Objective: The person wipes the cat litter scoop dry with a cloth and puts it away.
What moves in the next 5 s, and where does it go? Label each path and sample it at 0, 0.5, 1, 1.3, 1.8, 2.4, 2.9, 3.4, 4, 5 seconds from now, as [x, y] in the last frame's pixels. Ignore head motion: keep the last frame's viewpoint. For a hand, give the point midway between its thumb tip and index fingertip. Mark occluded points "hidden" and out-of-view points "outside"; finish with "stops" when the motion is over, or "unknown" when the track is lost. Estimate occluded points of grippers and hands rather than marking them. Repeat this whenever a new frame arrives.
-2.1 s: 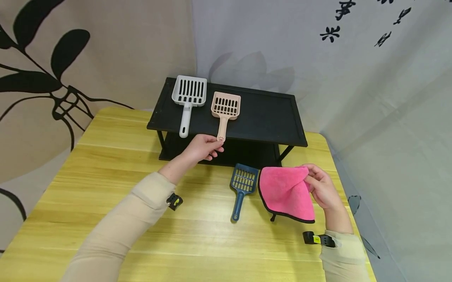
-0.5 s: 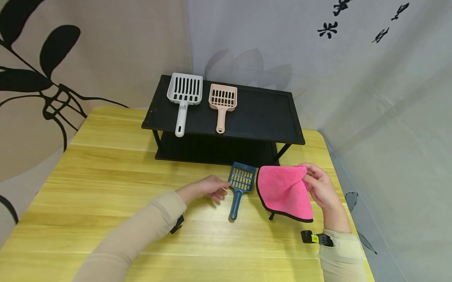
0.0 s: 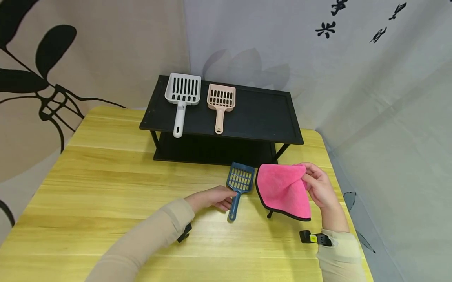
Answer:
blue litter scoop: [239, 186] [231, 186] [217, 179] [217, 178] [220, 183] [221, 187] [223, 181] [225, 178] [229, 176] [226, 179]
pink cloth with black trim: [283, 190] [282, 188] [279, 186] [279, 184] [277, 185] [277, 186] [271, 186] [252, 189] [247, 193] [267, 191]
left hand: [232, 196] [219, 193] [201, 183] [201, 181] [202, 187] [205, 187] [207, 182] [210, 179] [217, 178] [210, 180]
right hand: [294, 169] [292, 168] [290, 167] [290, 165] [287, 166] [288, 167] [277, 166] [241, 171] [230, 182] [262, 167]

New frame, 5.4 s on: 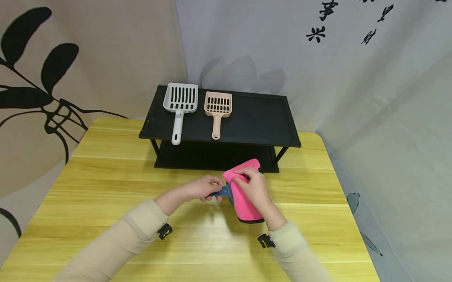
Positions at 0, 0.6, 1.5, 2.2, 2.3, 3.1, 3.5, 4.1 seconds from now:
blue litter scoop: [227, 190] [227, 189] [220, 179] [223, 181] [224, 181] [222, 177] [225, 177] [230, 199]
pink cloth with black trim: [244, 192] [248, 194] [258, 190] [242, 197] [244, 196] [240, 194] [242, 193] [246, 185]
left hand: [218, 190] [217, 189] [204, 186] [209, 187] [209, 188] [211, 187] [212, 187] [211, 199]
right hand: [231, 174] [239, 176] [258, 172] [240, 174] [243, 173] [242, 176] [245, 173] [250, 173]

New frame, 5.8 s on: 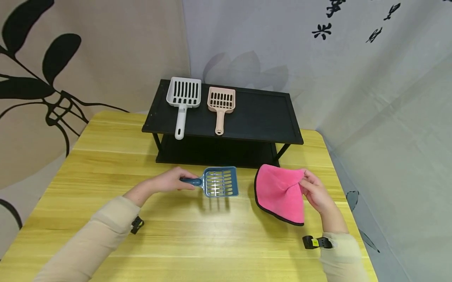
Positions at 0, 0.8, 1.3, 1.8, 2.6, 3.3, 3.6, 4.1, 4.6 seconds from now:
blue litter scoop: [213, 183] [210, 181] [210, 181] [233, 173] [253, 138] [251, 133] [251, 133] [252, 129] [254, 127]
pink cloth with black trim: [280, 193] [303, 195] [287, 194] [288, 195] [289, 195] [290, 197] stops
left hand: [194, 184] [192, 184] [191, 184] [210, 176] [232, 145] [236, 145] [235, 151] [244, 149] [246, 157]
right hand: [292, 177] [299, 177] [276, 182] [278, 184] [281, 183] [284, 183] [286, 182] [288, 183] [292, 182]

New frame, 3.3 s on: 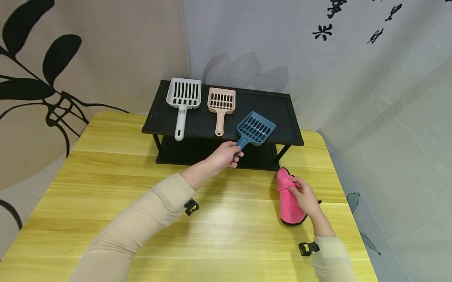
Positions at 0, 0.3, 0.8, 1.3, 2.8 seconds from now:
blue litter scoop: [251, 134] [251, 134] [253, 130] [254, 128] [257, 112]
left hand: [237, 146] [235, 152] [244, 150] [246, 158] [261, 148]
right hand: [285, 184] [287, 184] [289, 184] [292, 184] [297, 187]

